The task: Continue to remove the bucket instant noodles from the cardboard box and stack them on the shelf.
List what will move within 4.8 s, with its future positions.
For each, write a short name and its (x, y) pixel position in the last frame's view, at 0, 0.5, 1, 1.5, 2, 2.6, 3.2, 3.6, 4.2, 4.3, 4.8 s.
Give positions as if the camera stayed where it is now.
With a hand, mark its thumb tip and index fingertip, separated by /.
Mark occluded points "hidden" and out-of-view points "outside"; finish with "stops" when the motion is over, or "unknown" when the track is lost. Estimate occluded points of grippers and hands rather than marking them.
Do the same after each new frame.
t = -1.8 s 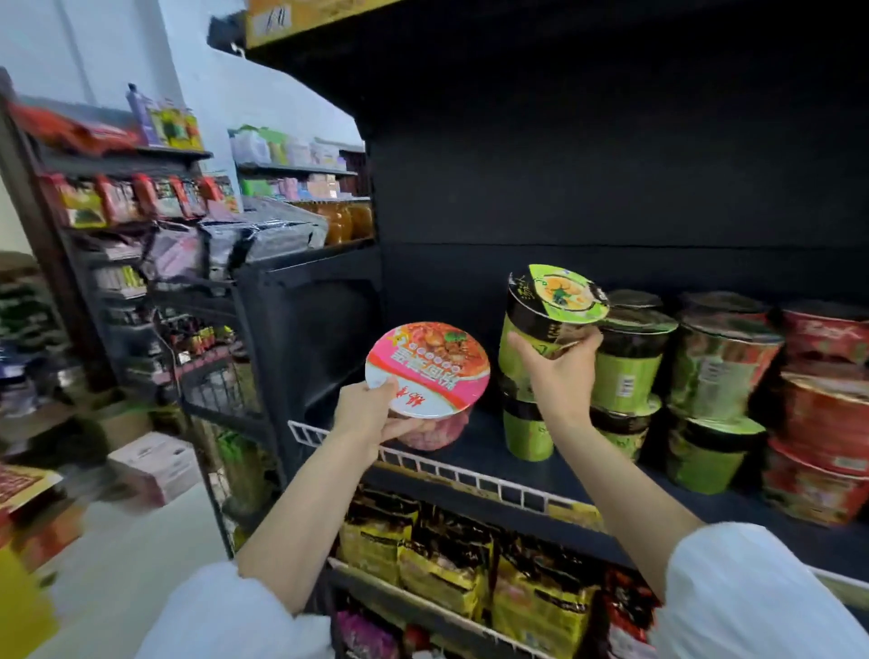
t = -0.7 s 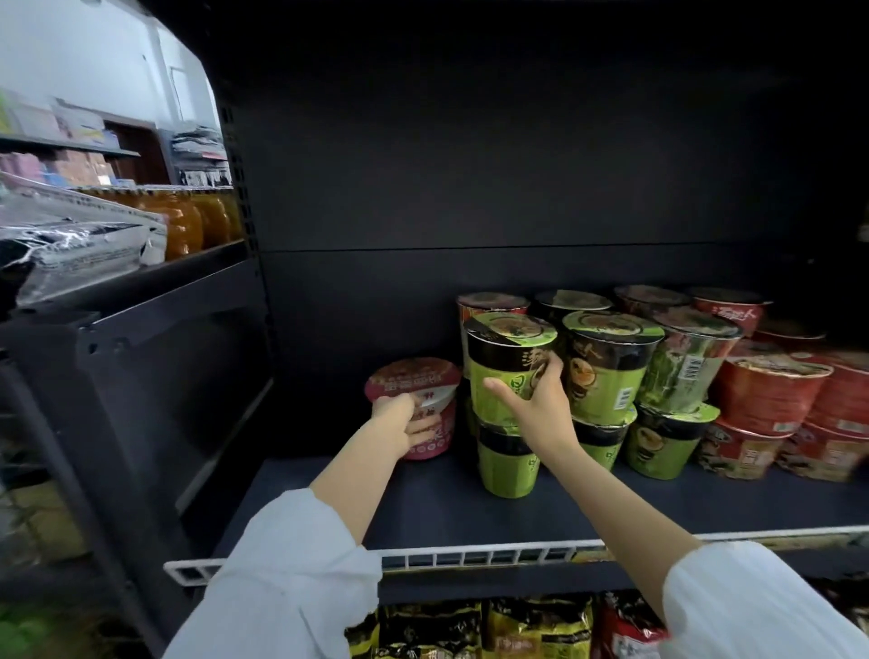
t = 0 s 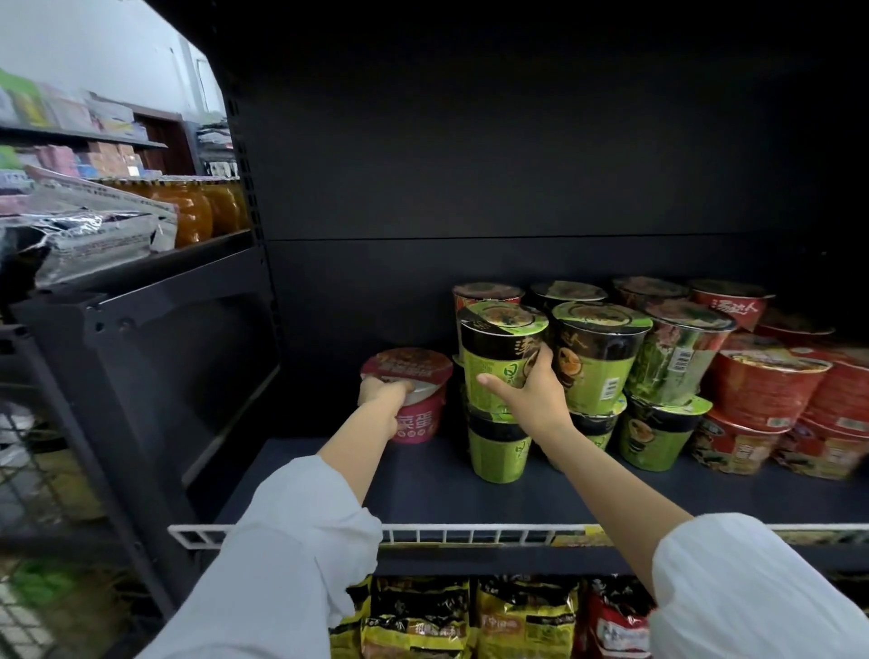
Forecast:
left hand: (414, 387)/(393, 382) (457, 361)/(450, 345) (764, 457)/(769, 456) outside outside outside outside outside outside outside outside
right hand: (477, 373)/(539, 337) (497, 395)/(539, 362) (795, 442)/(762, 439) outside outside outside outside outside outside outside outside

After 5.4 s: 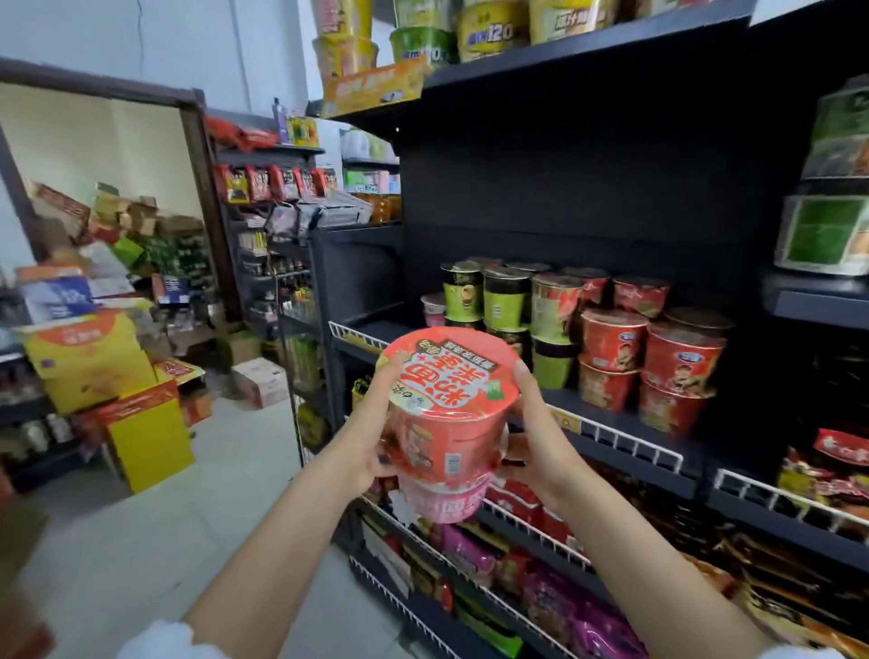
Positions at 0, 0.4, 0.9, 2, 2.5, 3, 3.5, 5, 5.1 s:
red noodle bucket: (449, 401) (380, 317) (374, 259) (401, 273) (405, 272) (400, 267) (405, 274) stops
pink noodle bucket: (445, 495) (380, 376) (373, 300) (398, 310) (402, 311) stops
left hand: (402, 356)/(410, 385) (349, 283)/(364, 310) (348, 235)/(361, 257) (382, 257)/(386, 268) (387, 270)/(389, 273) (383, 273)/(385, 271) (391, 293)/(394, 292) outside outside
right hand: (519, 365)/(477, 383) (419, 288)/(396, 305) (391, 238)/(384, 252) (390, 279)/(421, 270) (398, 282)/(419, 277) (395, 278)/(405, 274) (411, 294)/(406, 294) outside outside

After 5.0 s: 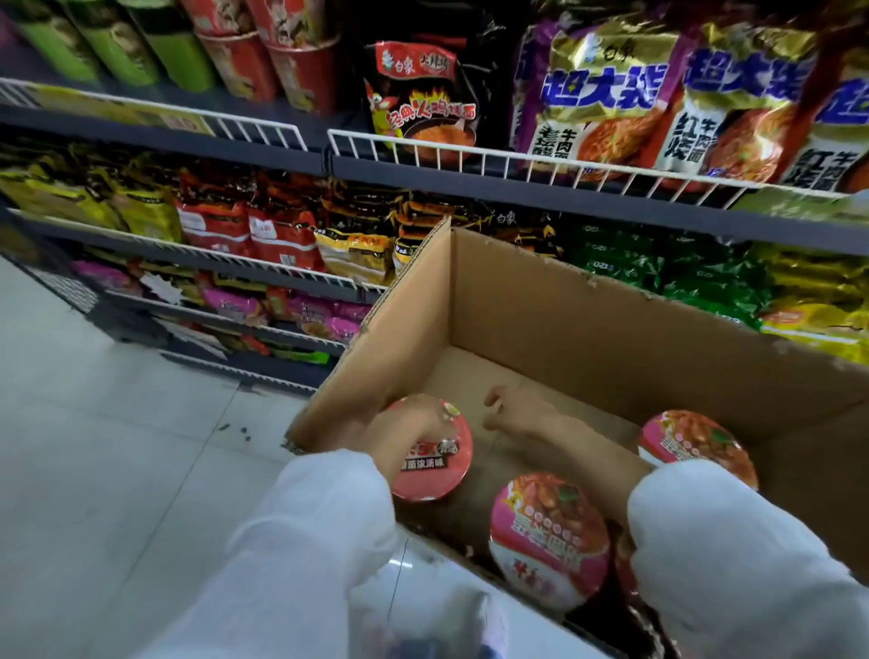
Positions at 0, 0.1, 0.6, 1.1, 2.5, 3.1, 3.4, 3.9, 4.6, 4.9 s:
pink noodle bucket: (549, 538) (549, 538) (541, 522) (507, 419) (498, 390) (514, 318) (525, 201) outside outside outside
red noodle bucket: (428, 451) (428, 451) (428, 451) (428, 451) (494, 447) (510, 405) (530, 342) (55, 238) outside outside
left hand: (460, 433)/(434, 422) (462, 452)/(443, 428) (460, 430)/(447, 434) (493, 351)/(483, 395) (479, 369)/(471, 385) (460, 288)/(451, 315) (410, 139)/(426, 201) outside outside outside
right hand: (485, 420)/(486, 404) (492, 450)/(492, 425) (521, 467)/(520, 470) (529, 367)/(523, 373) (512, 361)/(505, 382) (590, 280)/(534, 297) (641, 114)/(543, 158) outside/(114, 21) outside outside

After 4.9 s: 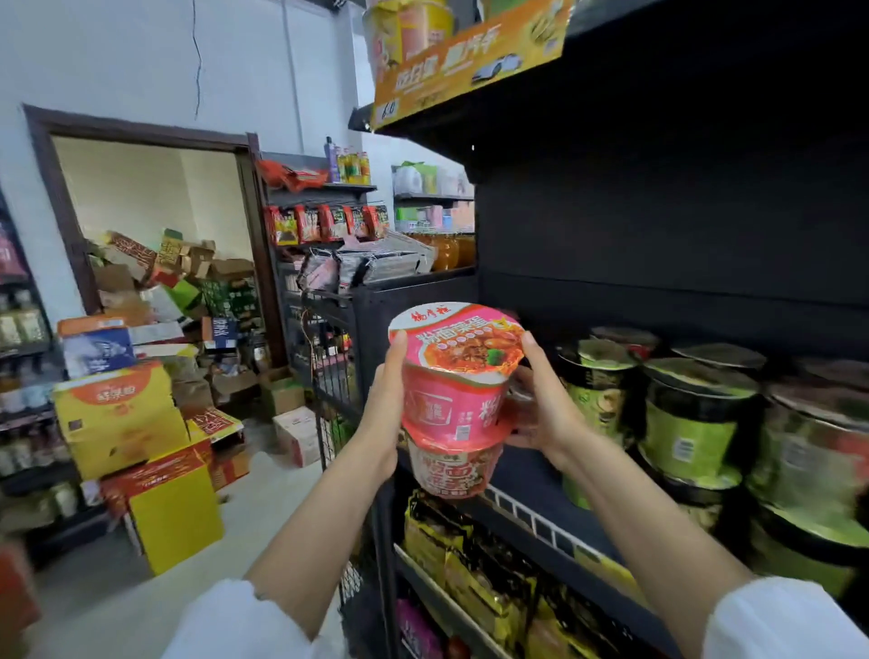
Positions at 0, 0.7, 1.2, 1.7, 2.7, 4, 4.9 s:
pink noodle bucket: (456, 370) (431, 360) stops
red noodle bucket: (455, 462) (428, 414) stops
left hand: (413, 343)/(433, 360) (409, 324)/(403, 349) (417, 350)/(398, 351) (491, 428)/(496, 417) unknown
right hand: (520, 331)/(488, 363) (461, 340)/(455, 362) (469, 358)/(459, 362) (531, 433)/(511, 433) unknown

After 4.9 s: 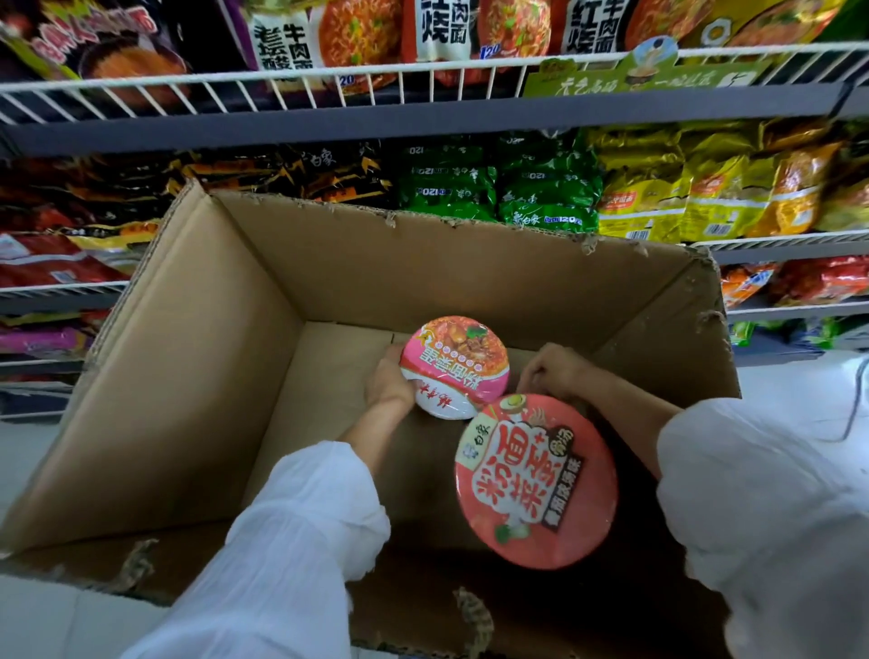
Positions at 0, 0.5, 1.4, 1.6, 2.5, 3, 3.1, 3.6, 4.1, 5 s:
red noodle bucket: (535, 480) (494, 405) (521, 393) (522, 390) (387, 307) hidden hidden hidden hidden outside
red noodle bucket: hidden hidden (508, 453) (504, 448) (424, 381) (21, 315) outside outside outside outside
pink noodle bucket: (455, 367) (412, 345) (403, 351) stops
left hand: (416, 380)/(404, 347) (421, 325)/(417, 366) (495, 357)/(481, 377) (499, 353)/(484, 378) (328, 261)/(355, 319) unknown
right hand: (535, 385)/(520, 394) (510, 333)/(513, 366) (530, 310)/(524, 359) (532, 330)/(527, 362) (414, 226)/(438, 265) unknown

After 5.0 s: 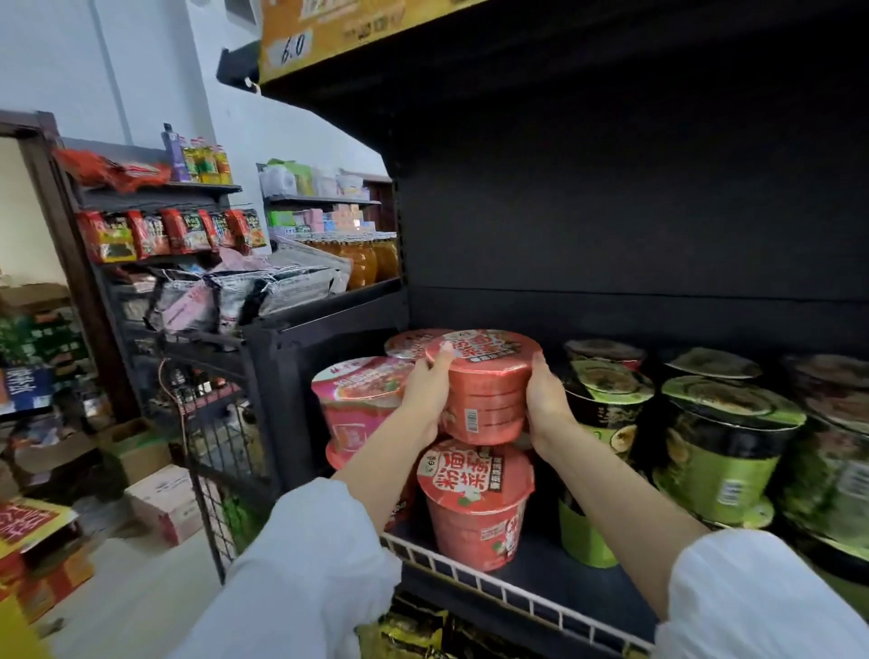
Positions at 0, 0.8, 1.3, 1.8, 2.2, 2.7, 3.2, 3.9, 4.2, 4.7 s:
red noodle bucket: (482, 383) (501, 384) (514, 395) stops
left hand: (449, 342)/(444, 357) (464, 357)/(470, 369) (534, 450)/(533, 445) outside unknown
right hand: (534, 346)/(512, 362) (518, 365)/(509, 396) (615, 433)/(586, 433) outside unknown

